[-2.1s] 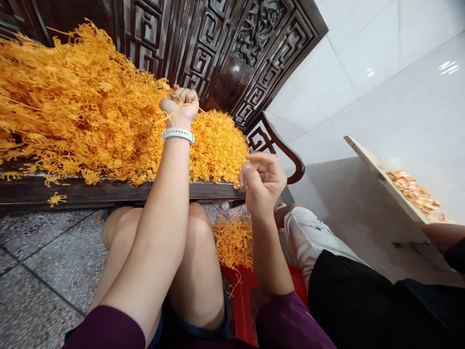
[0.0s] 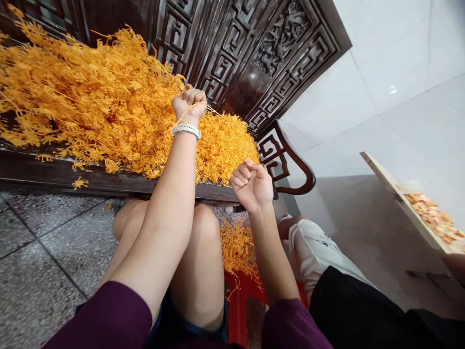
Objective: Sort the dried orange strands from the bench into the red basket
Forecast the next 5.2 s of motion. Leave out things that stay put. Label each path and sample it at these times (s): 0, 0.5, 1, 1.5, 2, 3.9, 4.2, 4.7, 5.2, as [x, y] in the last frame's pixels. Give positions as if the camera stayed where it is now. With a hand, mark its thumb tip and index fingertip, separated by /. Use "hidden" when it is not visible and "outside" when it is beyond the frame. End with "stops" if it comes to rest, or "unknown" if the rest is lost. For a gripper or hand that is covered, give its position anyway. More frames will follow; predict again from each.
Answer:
branched orange strand sprig: [185, 97] [213, 80] [207, 89] [206, 89] [194, 95] [178, 94] [182, 96] [231, 45] [260, 117]
small orange strand piece: hidden hidden hidden hidden hidden [225, 245] [295, 104] hidden hidden
left hand: [186, 88]/[182, 89] [221, 98]/[220, 94] [218, 100]/[214, 99] [217, 105]/[211, 103] [201, 102]/[199, 104] [167, 78]/[167, 85] [193, 96]/[188, 98] [215, 53]/[209, 67] [250, 129]/[246, 100]
right hand: [247, 165]/[250, 164] [252, 137]/[249, 151] [244, 158]/[241, 162] [240, 161]/[232, 159] [236, 172]/[238, 185] [220, 248]/[227, 263] [281, 150]/[248, 152] [275, 116]/[273, 128] [289, 124]/[261, 124]

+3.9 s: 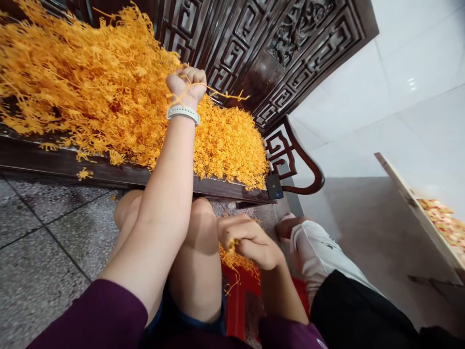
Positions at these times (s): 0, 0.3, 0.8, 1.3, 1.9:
branched orange strand sprig: [186, 81] [191, 84] [251, 23] [275, 110] hidden
small orange strand piece: [232, 245] [325, 95] hidden hidden hidden
left hand: [175, 63]/[175, 71] [202, 84]/[197, 86] [231, 33]/[224, 50] [263, 123]/[262, 90] [241, 141]/[242, 133]
right hand: [228, 249]/[234, 264] [301, 148]/[262, 148] [301, 108]/[294, 122] [308, 119]/[276, 118] [267, 139]/[267, 151]

